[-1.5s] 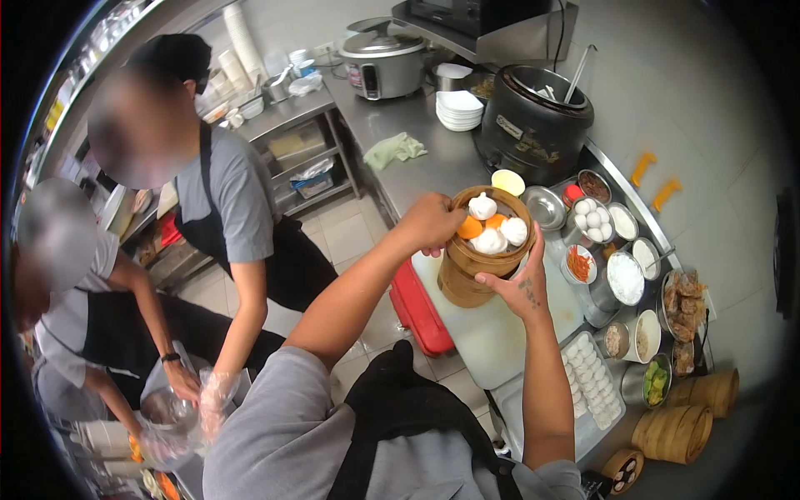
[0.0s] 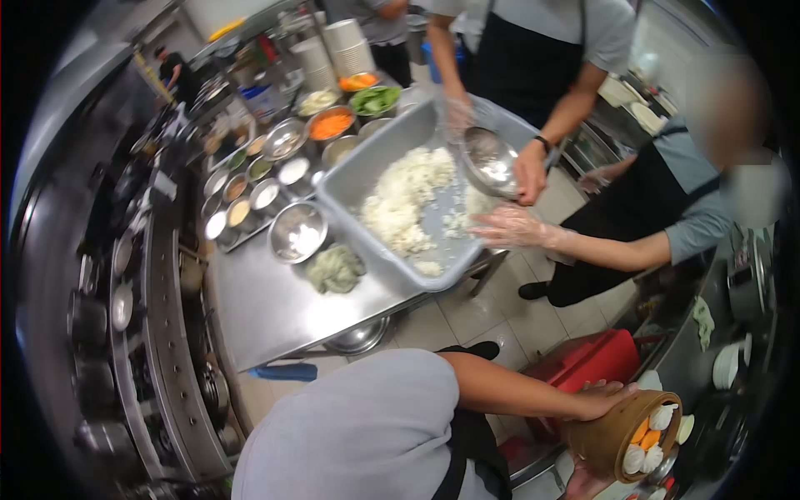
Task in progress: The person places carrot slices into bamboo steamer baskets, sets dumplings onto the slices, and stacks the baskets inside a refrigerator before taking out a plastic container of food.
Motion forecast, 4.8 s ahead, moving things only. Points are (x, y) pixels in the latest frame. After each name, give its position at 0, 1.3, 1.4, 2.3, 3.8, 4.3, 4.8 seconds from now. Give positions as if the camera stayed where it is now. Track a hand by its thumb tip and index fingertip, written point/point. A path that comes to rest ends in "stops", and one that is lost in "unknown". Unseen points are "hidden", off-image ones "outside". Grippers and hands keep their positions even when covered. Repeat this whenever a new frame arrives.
stack of bamboo steamer baskets: (609, 440) (232, 307) (231, 296) (235, 299) (217, 296) (230, 299) (230, 299)
bamboo steamer basket with dumplings: (648, 436) (222, 300) (222, 289) (230, 264) (218, 284) (196, 282) (196, 282)
refrigerator door: hidden hidden hidden outside (126, 463) hidden hidden
left hand: (633, 383)/(622, 389) (214, 291)/(229, 290) (211, 283)/(227, 280) (221, 322)/(228, 319) (196, 245)/(218, 243) (169, 365)/(173, 364) (223, 413)/(221, 378)
right hand: (628, 450)/(620, 428) (242, 314)/(260, 305) (243, 311)/(260, 302) outside (138, 422)/(131, 431) (122, 412)/(118, 433) unknown

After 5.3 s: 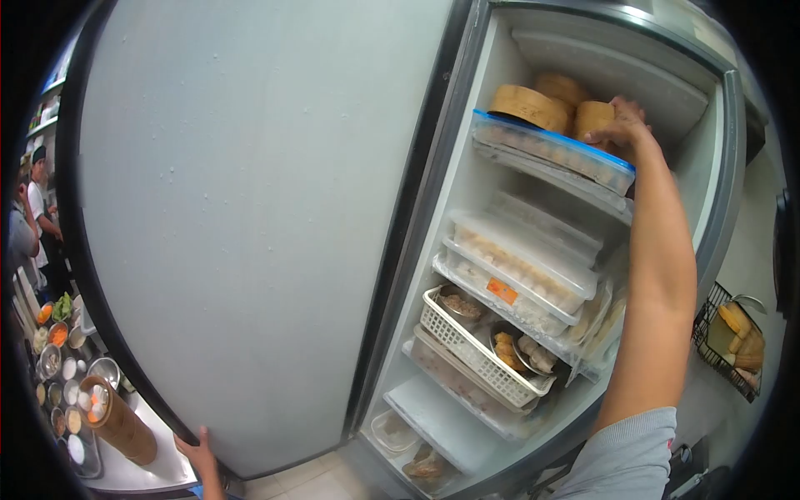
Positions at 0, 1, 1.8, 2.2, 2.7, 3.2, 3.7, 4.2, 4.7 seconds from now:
stack of bamboo steamer baskets: (125, 431) (125, 431) (125, 431) (125, 431) (125, 431) (125, 431) (125, 431) (125, 431) (126, 403)
bamboo steamer basket with dumplings: (98, 401) (98, 401) (96, 403) (95, 401) (90, 387) (100, 438) (116, 442) (95, 442) (90, 435)
short stack of bamboo steamer baskets: (598, 124) hidden (135, 479) (132, 476) (128, 464) (125, 462) (136, 463) (119, 464) (113, 460)
refrigerator door: (250, 231) (265, 252) (185, 353) stops
left hand: (201, 426)/(172, 428) (199, 405)/(171, 416) (82, 408)/(82, 408) (82, 400)/(91, 412) (76, 390)/(85, 403) (86, 439)/(96, 450) (106, 451)/(109, 452) (82, 447)/(91, 450) (119, 478)/(118, 473)
right hand: (592, 138)/(611, 99) (585, 156)/(636, 80) outside/(160, 493) outside/(150, 491) (150, 495)/(139, 476) (138, 482)/(127, 444) (135, 477)/(125, 421) (115, 430)/(117, 393) (110, 375)/(117, 373)

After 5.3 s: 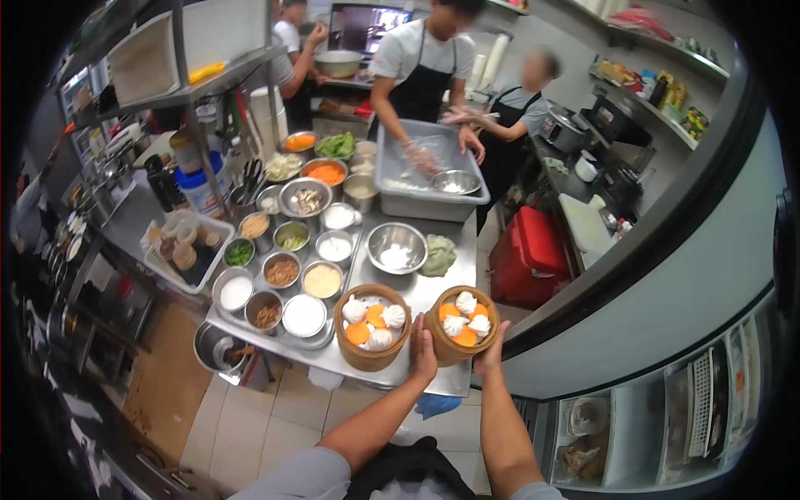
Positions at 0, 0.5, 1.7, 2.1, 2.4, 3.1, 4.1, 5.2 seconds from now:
stack of bamboo steamer baskets: (461, 324) (480, 382) hidden hidden hidden hidden hidden hidden
left hand: (428, 332)/(422, 315) (423, 361)/(435, 349) unknown
right hand: (509, 320)/(479, 310) (443, 414)/(474, 380) unknown

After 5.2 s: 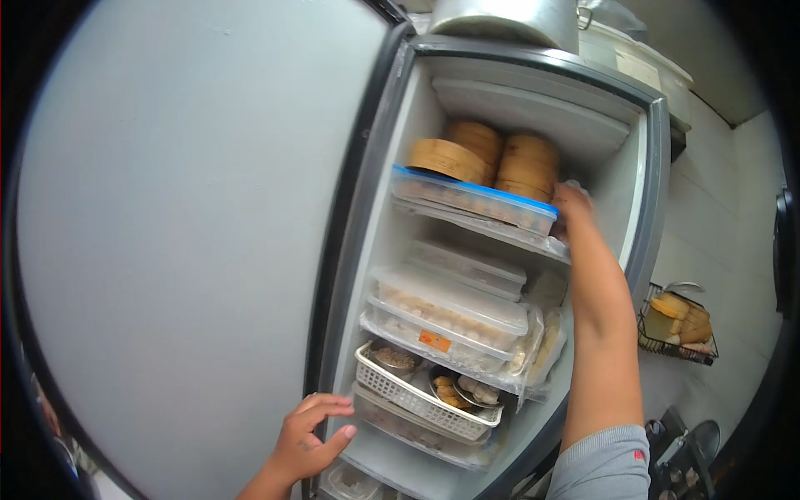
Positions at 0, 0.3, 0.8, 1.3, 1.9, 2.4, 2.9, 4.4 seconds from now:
bamboo steamer basket with dumplings: hidden hidden hidden hidden hidden outside (556, 150) (526, 125)
short stack of bamboo steamer baskets: hidden hidden hidden hidden hidden outside (538, 241) (528, 166)
left hand: (352, 429)/(350, 411) outside/(251, 499) unknown
right hand: (547, 201)/(558, 184) (560, 169)/(566, 160) outside unknown

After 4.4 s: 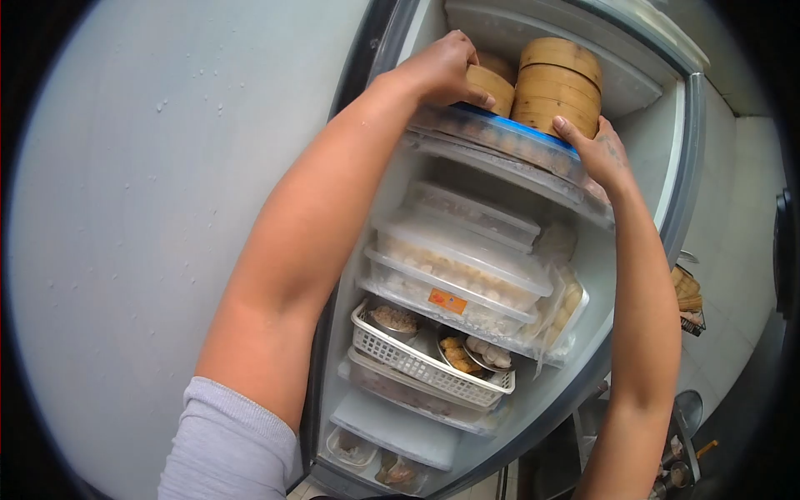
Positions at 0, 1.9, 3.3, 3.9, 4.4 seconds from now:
short stack of bamboo steamer baskets: (555, 106) (553, 111) (538, 107) hidden hidden
refrigerator door: (156, 200) (156, 200) (156, 200) (213, 437) (410, 414)
single bamboo steamer basket: (488, 90) (488, 105) (459, 88) hidden hidden
right hand: (556, 119)/(579, 120) (553, 122)/(581, 121) outside outside outside

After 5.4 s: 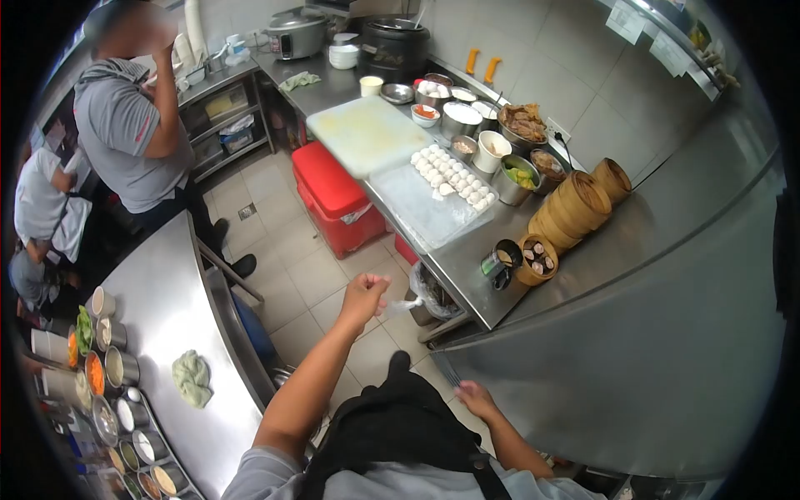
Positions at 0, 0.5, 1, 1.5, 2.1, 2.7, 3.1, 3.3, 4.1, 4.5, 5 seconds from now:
clear plastic container of dumplings: (434, 195) (435, 191) (414, 183) (324, 168) (336, 174) (356, 173) (356, 174) (357, 176) (328, 179) (271, 280) (290, 418)
clear plastic lid with label: hidden hidden hidden (441, 184) (383, 139) (353, 166) (354, 168) (355, 170) (323, 175) (263, 282) (281, 425)
left hand: (388, 275)/(383, 281) (407, 197)/(396, 209) (369, 179)/(369, 174) (276, 169)/(278, 155) (297, 163)/(307, 170) (310, 182)/(312, 185) (314, 180)/(315, 182) (318, 185)/(318, 196) (298, 214)/(295, 227) (237, 334)/(227, 311) (210, 454)/(220, 421)
right hand: (456, 391)/(461, 385) (418, 260)/(414, 262) (422, 253)/(418, 254) (449, 246)/(453, 241) (443, 160)/(441, 157) (413, 170)/(412, 164) (416, 172)/(419, 170) (416, 175)/(418, 175) (402, 170)/(389, 178) (377, 250)/(357, 258) (352, 350)/(319, 344)

